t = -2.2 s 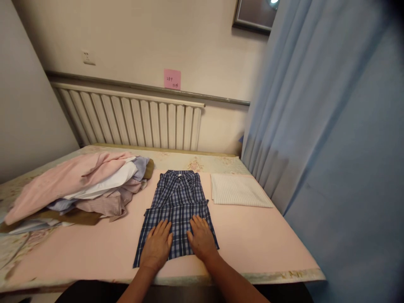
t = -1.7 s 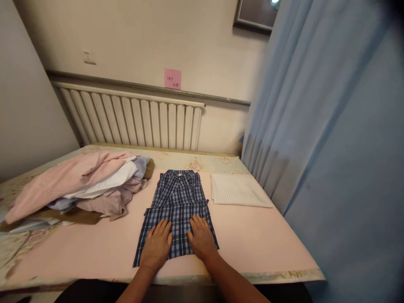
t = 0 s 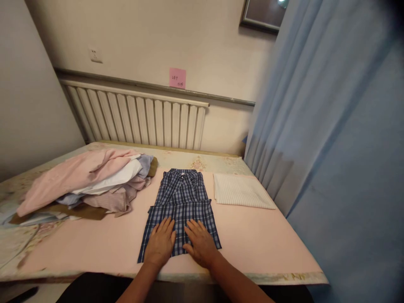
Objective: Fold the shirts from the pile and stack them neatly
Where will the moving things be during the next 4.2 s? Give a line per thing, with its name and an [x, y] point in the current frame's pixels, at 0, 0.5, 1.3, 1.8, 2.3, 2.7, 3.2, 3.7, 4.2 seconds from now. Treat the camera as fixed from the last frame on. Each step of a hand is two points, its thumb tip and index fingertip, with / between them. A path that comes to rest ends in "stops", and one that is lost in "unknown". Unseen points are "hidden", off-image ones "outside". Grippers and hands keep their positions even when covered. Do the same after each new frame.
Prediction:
blue plaid shirt: [181, 209] [181, 209] [181, 209] [182, 225] [184, 241] [186, 221] stops
left hand: [175, 231]/[175, 221] [170, 249]/[172, 229] [144, 254]/[156, 239] [133, 281]/[147, 263] unknown
right hand: [185, 245]/[184, 227] [200, 249]/[195, 233] [219, 247]/[206, 232] [229, 263]/[217, 254] [235, 251]/[230, 247] [211, 192]/[209, 195] [208, 199]/[208, 191] [192, 221]/[191, 210] [204, 222]/[205, 212]

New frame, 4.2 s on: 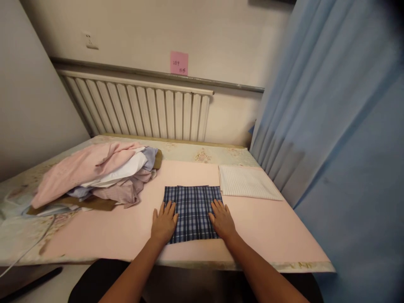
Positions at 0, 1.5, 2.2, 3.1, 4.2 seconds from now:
left hand: [176, 213]/[175, 203] [186, 222]/[184, 209] [185, 222]/[184, 209] [196, 230]/[198, 216] [193, 231]/[195, 216]
right hand: [211, 213]/[211, 203] [205, 212]/[205, 204] [200, 225]/[200, 212] [208, 224]/[208, 211] [209, 231]/[212, 216]

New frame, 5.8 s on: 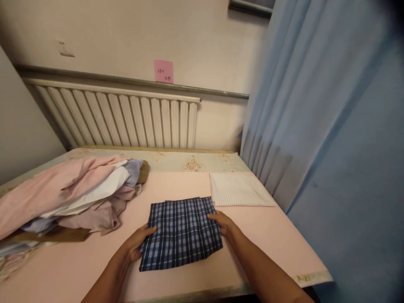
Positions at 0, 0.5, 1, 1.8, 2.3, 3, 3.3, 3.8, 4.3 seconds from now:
blue plaid shirt: [182, 231] [214, 194] [240, 179] [239, 187] [240, 190] stops
pink buttoned blouse: [54, 187] [54, 187] [54, 187] [54, 187] [54, 187] [54, 187] [54, 187] [54, 187] [69, 187]
left hand: [161, 228]/[161, 223] [196, 188]/[194, 181] [225, 174]/[224, 168] [224, 185]/[222, 181] unknown
right hand: [206, 217]/[206, 214] [236, 184]/[234, 180] [257, 174]/[256, 171] [257, 187]/[256, 182] [238, 184]/[237, 177] [230, 197]/[228, 191] [218, 211]/[217, 204] [191, 251]/[186, 243] [192, 250]/[186, 241]

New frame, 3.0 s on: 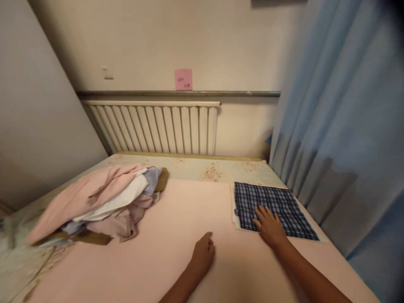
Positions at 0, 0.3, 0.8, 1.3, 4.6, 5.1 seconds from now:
pink buttoned blouse: [87, 194] [87, 194] [87, 194] [86, 193] [281, 211] [190, 201]
left hand: [213, 248]/[215, 234] [181, 264]/[186, 258] [104, 254]/[106, 243] [86, 209]/[75, 197] [194, 243]/[196, 227] [174, 222]/[174, 222]
right hand: [256, 218]/[254, 210] [239, 235]/[238, 225] [204, 284]/[198, 271] [205, 282]/[199, 269] unknown

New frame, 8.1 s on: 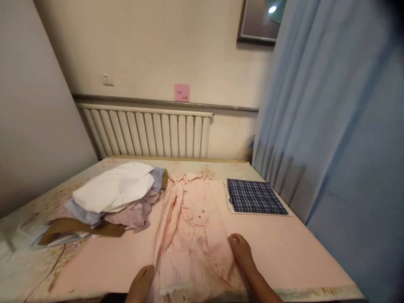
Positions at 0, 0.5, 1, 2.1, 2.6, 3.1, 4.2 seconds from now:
pink buttoned blouse: [194, 231] [193, 237] [194, 237] [195, 238] [199, 240] [200, 242] [200, 244]
left hand: [154, 267]/[157, 269] [159, 283]/[157, 276] unknown
right hand: [232, 237]/[230, 236] [237, 252]/[233, 240] [243, 260]/[239, 251] [247, 266]/[239, 255] [253, 271]/[245, 260] [256, 273]/[249, 263] [257, 277]/[248, 264]

